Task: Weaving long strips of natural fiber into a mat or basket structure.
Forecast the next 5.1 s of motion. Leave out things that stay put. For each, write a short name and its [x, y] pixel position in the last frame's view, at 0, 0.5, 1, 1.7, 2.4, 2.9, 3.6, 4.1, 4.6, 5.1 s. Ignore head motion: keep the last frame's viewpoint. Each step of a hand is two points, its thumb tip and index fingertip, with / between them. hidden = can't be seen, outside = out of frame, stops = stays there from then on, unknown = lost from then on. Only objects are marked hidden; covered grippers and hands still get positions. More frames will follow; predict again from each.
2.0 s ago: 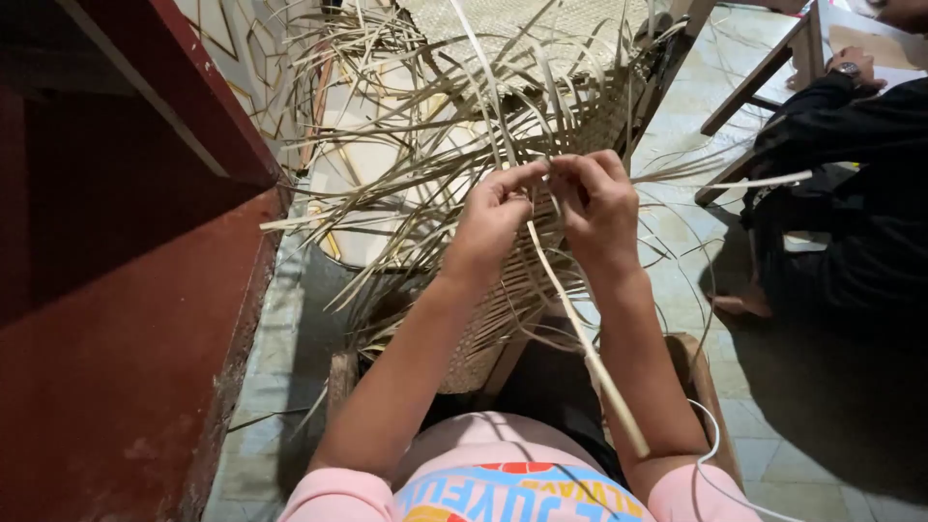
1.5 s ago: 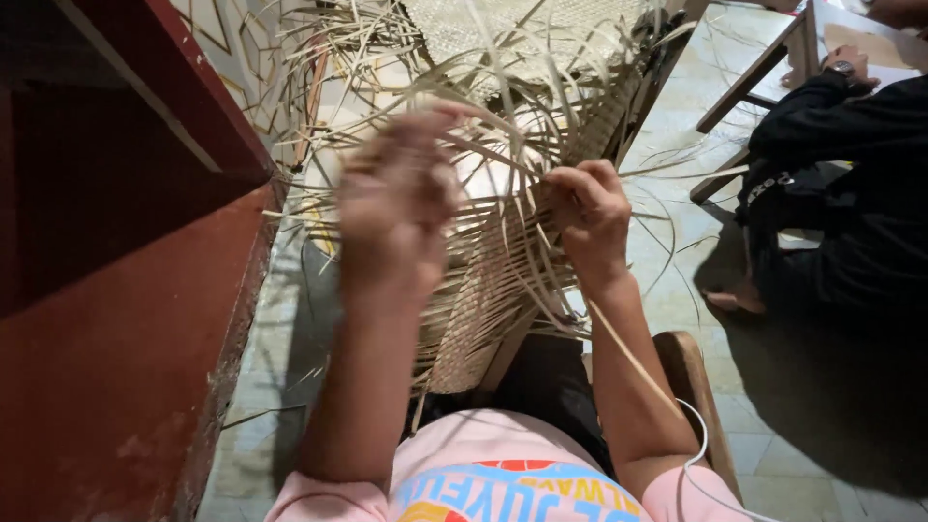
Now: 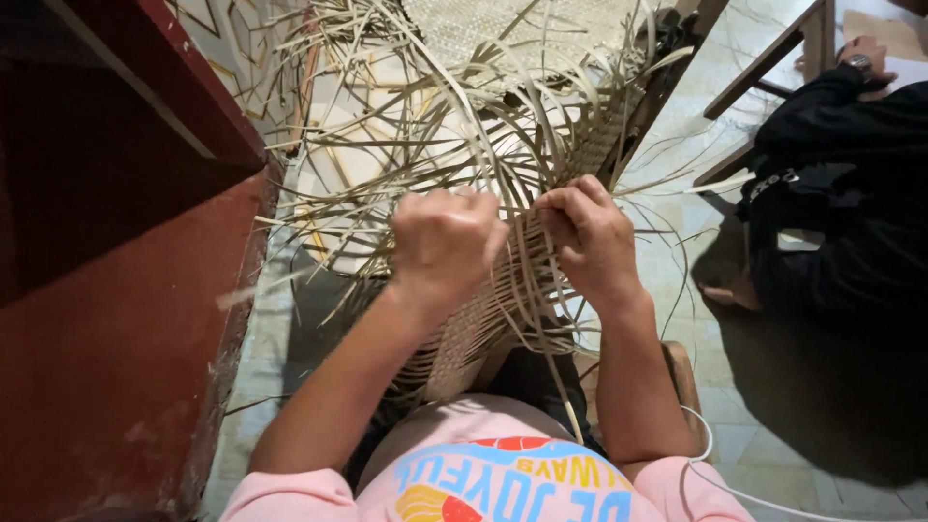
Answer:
partly woven palm-fiber mat with loose strips: [522, 232] [512, 241] [534, 236] [515, 241] [511, 237] [508, 241] [526, 238] [529, 214] [534, 210] [530, 217]
left hand: [496, 229]/[487, 222] [217, 151]/[233, 119] [523, 198]/[535, 198] [374, 188]/[394, 136] [499, 243]/[499, 244] [494, 248]/[503, 243] [507, 249]/[503, 244] [506, 233]/[503, 247] [510, 236]/[507, 230] [507, 229]/[511, 227]
right hand: [541, 207]/[537, 206] [530, 204]/[540, 211] [544, 208]/[544, 213] [550, 223]/[544, 215] [508, 259]/[500, 270] [527, 219]/[519, 213] [562, 222]/[570, 214] [522, 229]/[522, 209] [523, 262]/[518, 259] [518, 260]/[520, 249]

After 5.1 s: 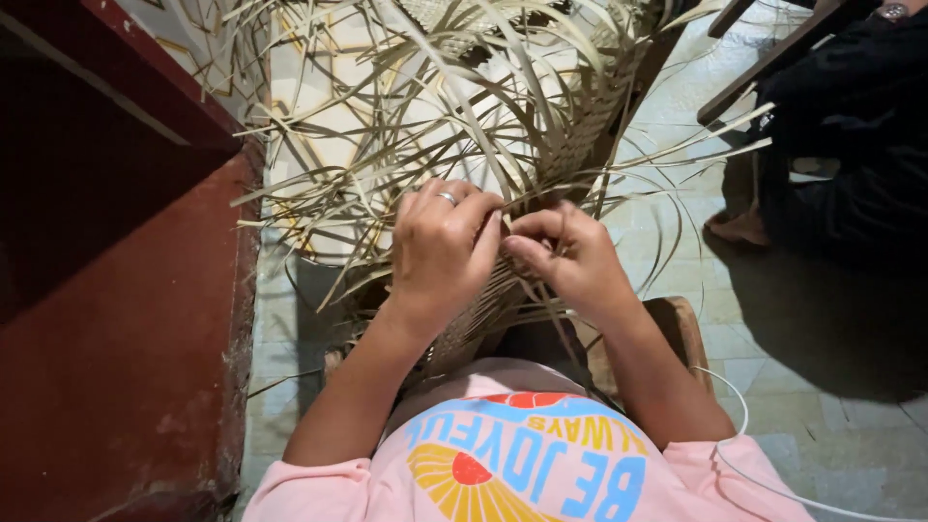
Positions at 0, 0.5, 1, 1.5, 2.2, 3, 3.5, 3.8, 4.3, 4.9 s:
partly woven palm-fiber mat with loose strips: [519, 196] [526, 198] [529, 202] [524, 202] [533, 207] [555, 200] [536, 205] [534, 202] [542, 188] [544, 194]
left hand: [495, 213]/[499, 210] [495, 217]/[506, 211] [509, 207]/[509, 201] [502, 208]/[503, 201] [516, 203]/[500, 209] [541, 218]/[541, 219] [532, 202]/[534, 203] [521, 202]/[524, 193] [542, 208]/[530, 205] [541, 197]/[533, 194]
right hand: [510, 243]/[512, 230] [539, 215]/[538, 213] [533, 192]/[530, 179] [532, 240]/[538, 239] [555, 219]/[548, 219] [566, 194]/[560, 199] [534, 197]/[544, 193] [543, 234]/[564, 233] [538, 238]/[550, 239] [554, 225]/[557, 219]

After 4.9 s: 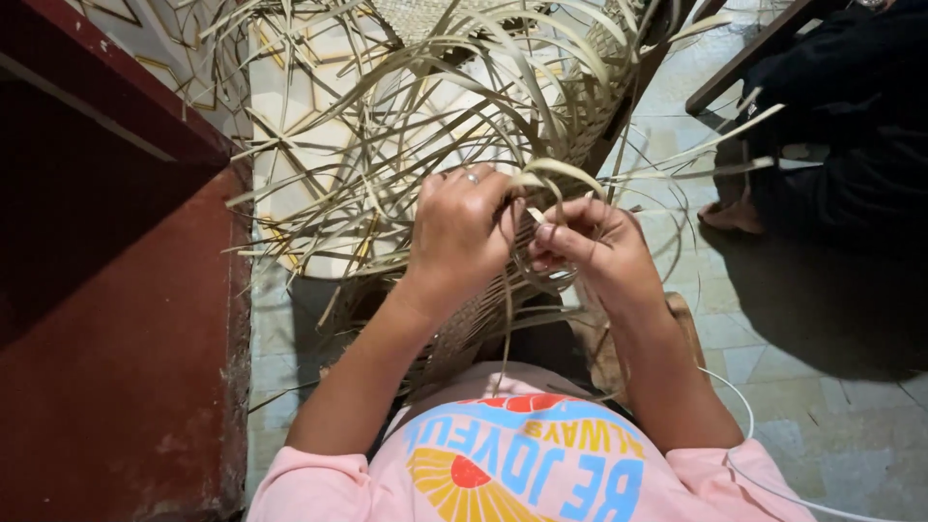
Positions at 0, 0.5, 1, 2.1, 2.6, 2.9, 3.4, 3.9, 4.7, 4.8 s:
partly woven palm-fiber mat with loose strips: [525, 200] [534, 207] [529, 210] [535, 204] [540, 193] [536, 199] [489, 224] [421, 242] [377, 258] [369, 254]
left hand: [522, 203]/[514, 201] [530, 206]/[534, 194] [527, 206]/[520, 206] [532, 196]/[530, 203] [527, 219]/[520, 207] [537, 216]/[523, 203] [451, 208]/[458, 232] [406, 231]/[418, 202] [336, 139]/[314, 136] [261, 120]/[261, 120]
right hand: [538, 230]/[540, 224] [542, 197]/[553, 168] [541, 239]/[560, 235] [547, 196]/[555, 195] [575, 168]/[582, 177] [548, 257]/[573, 171] [706, 350]/[863, 233] [576, 312]/[621, 253] [391, 215]/[406, 158] [401, 223]/[423, 154]

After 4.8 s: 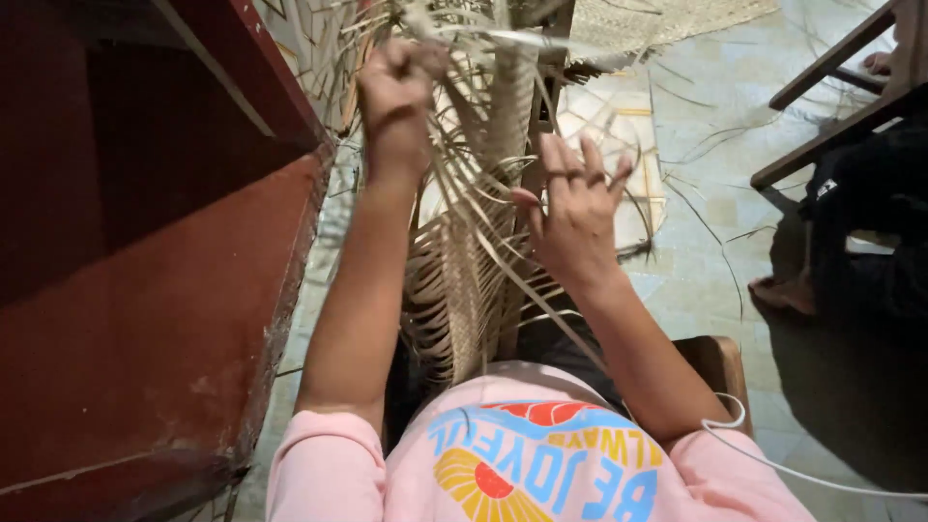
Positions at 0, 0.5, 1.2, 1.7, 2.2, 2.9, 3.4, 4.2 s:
partly woven palm-fiber mat with loose strips: [481, 203] [478, 198] [469, 209] [467, 195] [478, 182] [482, 181] [484, 182] [483, 190]
left hand: [432, 75]/[437, 72] [350, 86]/[387, 88] [435, 228]/[432, 221] [437, 220]/[443, 211] [439, 60]/[450, 69] [478, 133]/[476, 126] outside [479, 215]/[472, 216]
right hand: [508, 189]/[544, 132] [612, 217]/[646, 168] [452, 181]/[430, 135] [492, 176]/[490, 153] [486, 171]/[479, 162] [489, 169]/[488, 178] [491, 171]/[488, 177] [504, 198]/[505, 190]

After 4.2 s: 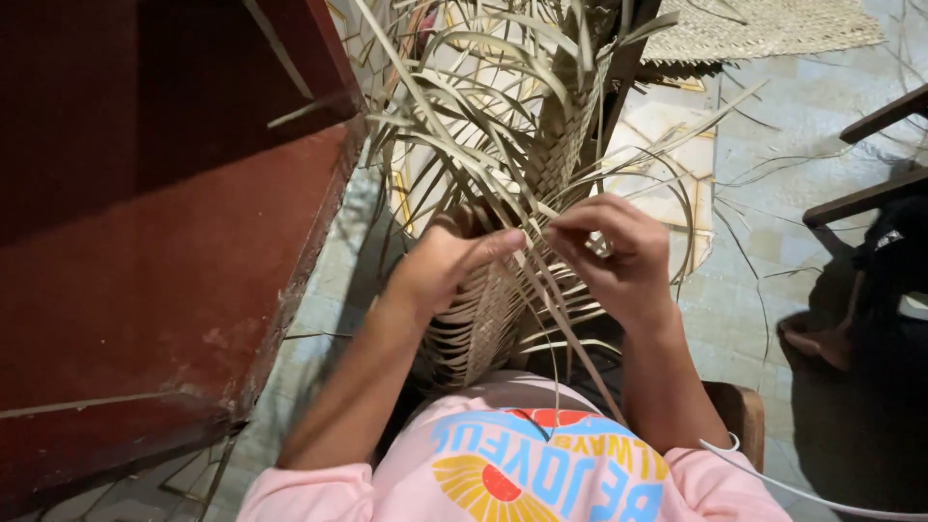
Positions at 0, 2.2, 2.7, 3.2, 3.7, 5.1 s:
partly woven palm-fiber mat with loose strips: [525, 220] [482, 240] [499, 240] [504, 236] [504, 236] [526, 234]
left hand: [517, 250]/[508, 243] [173, 350]/[215, 353] [470, 229]/[473, 243] [478, 227]/[484, 244] [480, 235]/[478, 223] [494, 270]/[505, 256]
right hand: [547, 232]/[549, 225] [518, 203]/[506, 192] [493, 193]/[479, 186] [516, 205]/[464, 150] [509, 187]/[535, 112] [513, 248]/[508, 257]

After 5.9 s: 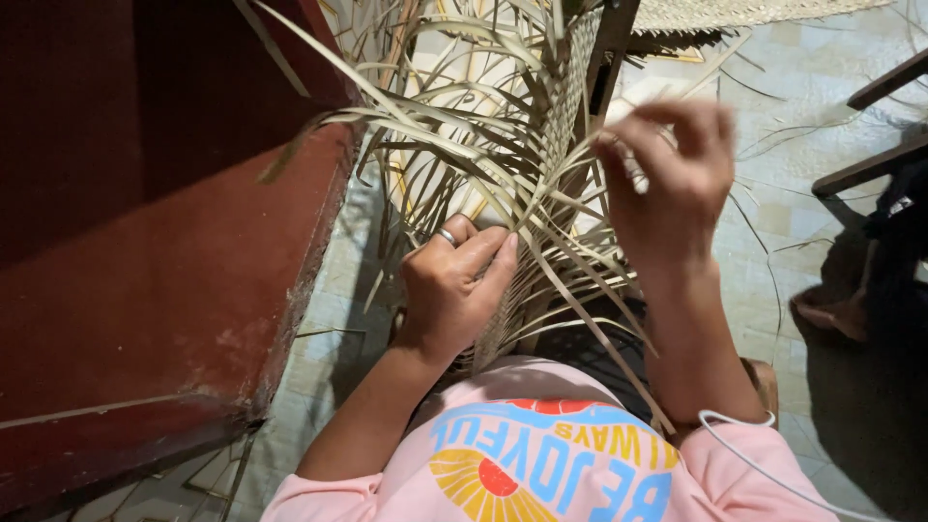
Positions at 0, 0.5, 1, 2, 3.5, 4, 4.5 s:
partly woven palm-fiber mat with loose strips: [529, 206] [532, 208] [526, 202] [536, 200] [543, 191] stops
left hand: [507, 233]/[508, 249] [505, 234]/[508, 233] [464, 225]/[487, 228] [509, 223]/[511, 234] [512, 217]/[513, 210] [532, 215]/[528, 215] [528, 211]/[527, 201]
right hand: [579, 134]/[594, 130] [533, 246]/[540, 236] [541, 255]/[547, 248] [530, 227]/[533, 229] [546, 219]/[548, 219] [533, 196]/[540, 194] [575, 240]/[586, 232]

